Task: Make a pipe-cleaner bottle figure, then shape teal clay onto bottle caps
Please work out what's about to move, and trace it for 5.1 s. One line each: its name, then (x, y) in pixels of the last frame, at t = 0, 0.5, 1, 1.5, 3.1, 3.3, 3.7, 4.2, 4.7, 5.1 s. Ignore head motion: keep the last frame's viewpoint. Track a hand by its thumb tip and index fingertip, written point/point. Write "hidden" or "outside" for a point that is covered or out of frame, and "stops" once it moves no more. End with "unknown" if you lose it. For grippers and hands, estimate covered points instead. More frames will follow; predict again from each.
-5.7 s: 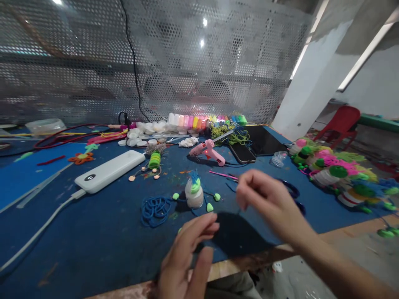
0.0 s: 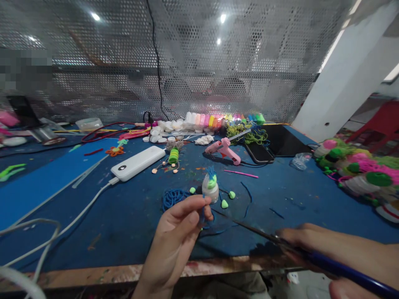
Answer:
large blue-handled scissors: hidden (266, 247) (261, 243) (295, 195) (250, 195) (256, 207) (266, 239) (222, 266) (211, 256) (243, 241)
blue yarn strand: (206, 219) (218, 235) (226, 244) (234, 223) (216, 208) (204, 204) (196, 202) (183, 220) (185, 223) (199, 211)
left hand: (199, 211)/(198, 203) (224, 237)/(215, 209) (229, 232)/(228, 207) (233, 219)/(217, 190) (218, 202)/(200, 192) (203, 196)/(185, 185) (185, 197)/(158, 188) (181, 218)/(144, 222) (182, 220)/(145, 227) (194, 212)/(172, 213)

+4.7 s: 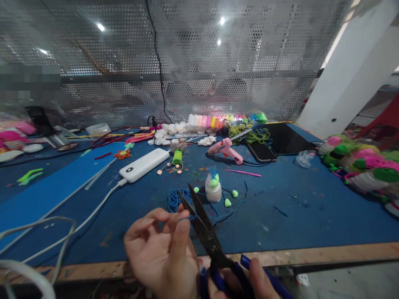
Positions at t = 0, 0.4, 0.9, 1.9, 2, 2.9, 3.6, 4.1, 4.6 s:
large blue-handled scissors: (213, 249) (243, 235) (329, 230) (303, 236) (303, 235) (308, 230) (244, 204) (253, 197) (301, 188)
blue yarn strand: (189, 219) (202, 209) (213, 210) (229, 213) (229, 213) (229, 213) (208, 212) stops
left hand: (185, 216)/(151, 222) (197, 209)/(176, 209) (235, 212)/(254, 204) (199, 205)/(202, 201) (208, 207)/(213, 202) (200, 218)/(202, 215) (205, 207)/(208, 211) (203, 207)/(207, 215) (197, 209)/(197, 211)
right hand: (252, 261)/outside (281, 247)/(254, 296) (387, 262)/(329, 291) (371, 273)/(302, 292) unknown

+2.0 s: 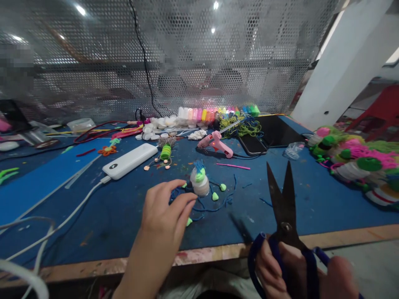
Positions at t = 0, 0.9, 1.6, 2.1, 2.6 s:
large blue-handled scissors: (283, 228) (289, 222) (228, 200) (236, 192) (284, 181)
blue yarn strand: (214, 208) (214, 208) (192, 209) stops
left hand: (192, 203)/(198, 198) (183, 215)/(186, 212) (187, 205)/(190, 208) (185, 204)/(188, 213) (178, 206)/(179, 209)

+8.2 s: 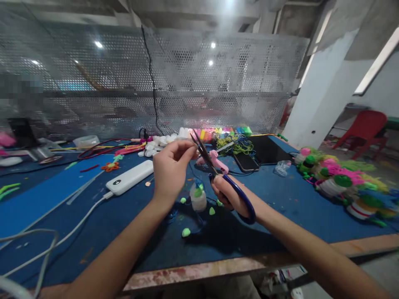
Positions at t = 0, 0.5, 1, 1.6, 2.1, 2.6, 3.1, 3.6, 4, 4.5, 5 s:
large blue-handled scissors: (214, 171) (219, 178) (226, 169) (253, 161) (237, 163) (224, 174) (223, 175) (224, 175) (223, 175) (234, 166) (266, 158)
blue yarn strand: (194, 164) (198, 160) (202, 155) (217, 175) (201, 157) (200, 163) (201, 162) (201, 163) (200, 163) (206, 163) (222, 171)
left hand: (196, 147)/(196, 146) (200, 154)/(202, 157) (202, 152)/(203, 148) (222, 173)/(214, 164) (201, 154)/(188, 148) (203, 160)/(186, 154) (203, 161)/(186, 156) (203, 162)/(186, 156) (204, 161)/(186, 157) (209, 161)/(195, 158) (221, 171)/(206, 169)
right hand: (211, 176)/(220, 195) (205, 190)/(221, 196) (219, 176)/(225, 190) (221, 172)/(238, 170) (224, 171)/(231, 174) (210, 188)/(224, 183) (212, 183)/(230, 190) (212, 187)/(229, 190) (211, 184)/(231, 191) (216, 177)/(226, 178) (232, 162)/(249, 163)

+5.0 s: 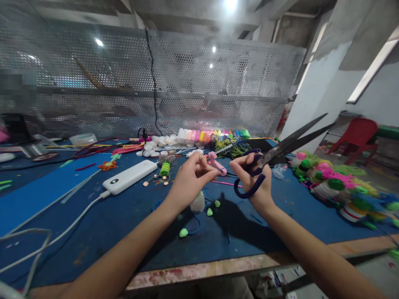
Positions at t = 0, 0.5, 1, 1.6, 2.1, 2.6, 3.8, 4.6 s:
large blue-handled scissors: (264, 159) (220, 173) (221, 174) (221, 178) (219, 177) (221, 178) hidden (221, 172)
blue yarn strand: (221, 172) (189, 150) (201, 165) (200, 166) (200, 168) (201, 167) (195, 170) (190, 146)
left hand: (220, 172)/(205, 170) (187, 149)/(168, 151) (203, 164)/(186, 157) (199, 164)/(187, 159) (197, 166)/(188, 159) (199, 165)/(188, 160) (198, 160)/(193, 159) (189, 145)/(188, 140)
right hand: (231, 163)/(247, 165) (209, 189)/(221, 184) (208, 188)/(224, 185) (210, 186)/(225, 191) (208, 190)/(224, 190) (209, 186)/(226, 193) unknown

